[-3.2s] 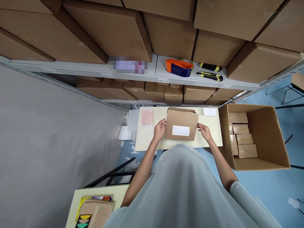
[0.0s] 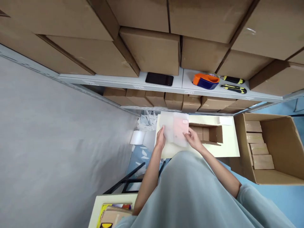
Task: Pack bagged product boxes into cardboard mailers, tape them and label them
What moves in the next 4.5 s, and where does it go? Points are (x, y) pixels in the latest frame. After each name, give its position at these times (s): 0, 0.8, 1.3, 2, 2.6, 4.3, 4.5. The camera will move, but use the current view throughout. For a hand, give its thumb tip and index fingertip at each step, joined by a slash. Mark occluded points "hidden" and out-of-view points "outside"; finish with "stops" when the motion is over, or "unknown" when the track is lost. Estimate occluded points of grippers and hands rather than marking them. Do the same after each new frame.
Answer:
pink product in translucent bag: (177, 129) (216, 127) (201, 128) (186, 119) (195, 125) (201, 135) (200, 134)
left hand: (166, 125)/(169, 125) (217, 139)/(219, 133) (187, 121)/(191, 118) (153, 83)/(155, 79) (186, 123)/(188, 121) (195, 131)/(197, 132) unknown
right hand: (184, 132)/(180, 129) (221, 132)/(212, 132) (205, 126)/(199, 126) (190, 117)/(188, 120) (200, 123)/(195, 125) (209, 133)/(206, 133) (206, 132)/(204, 133)

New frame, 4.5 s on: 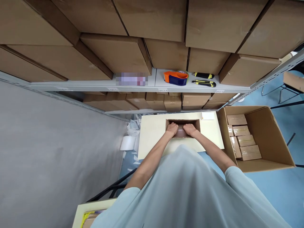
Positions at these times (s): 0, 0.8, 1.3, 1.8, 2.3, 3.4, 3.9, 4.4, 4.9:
orange and blue tape dispenser: (176, 78) (176, 78) (176, 78) (176, 78) (176, 78) (176, 78) (171, 77) (174, 81) (185, 116)
right hand: (187, 128)/(185, 130) (196, 125)/(193, 122) (192, 122)/(189, 116) (195, 124)/(193, 123) (194, 128)/(193, 126) (182, 107)/(180, 100) (175, 83)/(174, 78) (177, 87)/(176, 83) (185, 121)/(184, 120)

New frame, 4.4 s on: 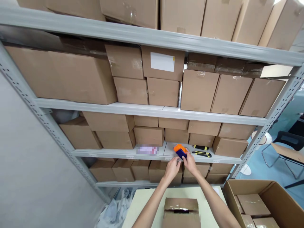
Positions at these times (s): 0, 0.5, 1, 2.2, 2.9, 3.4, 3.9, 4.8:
orange and blue tape dispenser: (181, 152) (190, 189) (192, 207) (189, 219) (194, 206) (191, 204) (194, 205) (194, 204)
left hand: (179, 162)/(181, 159) (192, 200)/(189, 199) (183, 198)/(182, 194) (181, 202)/(180, 207) (161, 206)/(159, 210) (158, 208)/(158, 211) (161, 210)/(161, 213) (170, 211)/(169, 213)
right hand: (183, 157)/(182, 153) (190, 195)/(190, 194) (192, 214)/(191, 213) outside (192, 210)/(202, 211) (188, 208)/(198, 208) (192, 208)/(199, 210) (194, 207)/(200, 210)

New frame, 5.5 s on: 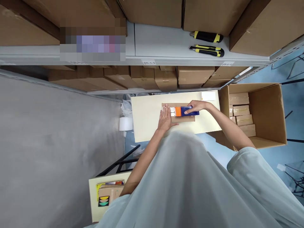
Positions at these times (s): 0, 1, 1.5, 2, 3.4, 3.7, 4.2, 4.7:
orange and blue tape dispenser: (186, 111) (207, 111) (207, 110) (188, 69) (161, 40) stops
left hand: (180, 123)/(169, 105) (180, 120)/(168, 105) (184, 120)/(173, 104) (190, 99)/(188, 78) (164, 116)/(155, 110) (172, 112)/(159, 108) (173, 110)/(166, 110) (166, 112)/(162, 108)
right hand: (184, 115)/(190, 114) (202, 116)/(209, 116) (206, 112)/(208, 111) (192, 80)/(189, 74) (190, 112)/(196, 102) (187, 112)/(195, 106) (187, 110)/(193, 106) unknown

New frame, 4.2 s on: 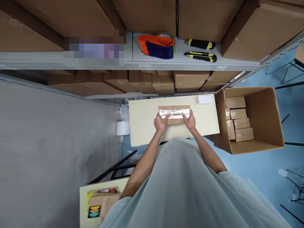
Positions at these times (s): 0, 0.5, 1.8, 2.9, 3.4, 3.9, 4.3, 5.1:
small cardboard mailer box: (174, 115) (175, 115) (178, 123) stops
white adhesive label: (205, 99) (205, 99) (205, 99) (203, 99) (212, 95) (215, 98) (216, 100) (213, 108)
left hand: (169, 113)/(163, 114) (163, 115)/(159, 112) (167, 115)/(161, 114) (194, 107)/(194, 102) (202, 104)/(204, 97) (205, 103)/(208, 98) (205, 102)/(209, 98) (212, 104)/(212, 108)

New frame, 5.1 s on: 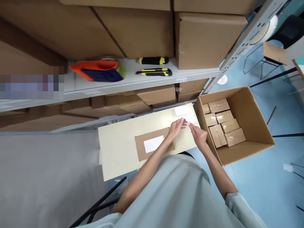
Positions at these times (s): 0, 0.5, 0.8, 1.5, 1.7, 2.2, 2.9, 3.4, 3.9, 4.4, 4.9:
white adhesive label: (188, 120) (152, 149) (154, 150) (165, 142) (165, 141) (167, 140) (155, 150) (133, 151) (92, 176) (45, 180) (63, 169)
label backing paper: hidden hidden hidden hidden hidden hidden hidden hidden (98, 159) (42, 171) hidden
left hand: (183, 118)/(187, 121) (161, 150)/(160, 149) (149, 147)/(142, 139) (158, 146)/(161, 146) (158, 152)/(160, 152) (162, 152)/(162, 152) (157, 151)/(159, 153) (144, 159)/(147, 159) (100, 176)/(103, 175) (11, 184)/(18, 181) (30, 150)/(31, 148)
right hand: (190, 126)/(189, 124) (167, 141)/(167, 137) (167, 138)/(164, 128) (166, 144)/(167, 141) (167, 141)/(167, 138) (169, 142)/(169, 138) (162, 145)/(165, 144) (147, 156)/(149, 157) (123, 159)/(126, 158) (86, 168)/(96, 167) (94, 165)/(102, 166)

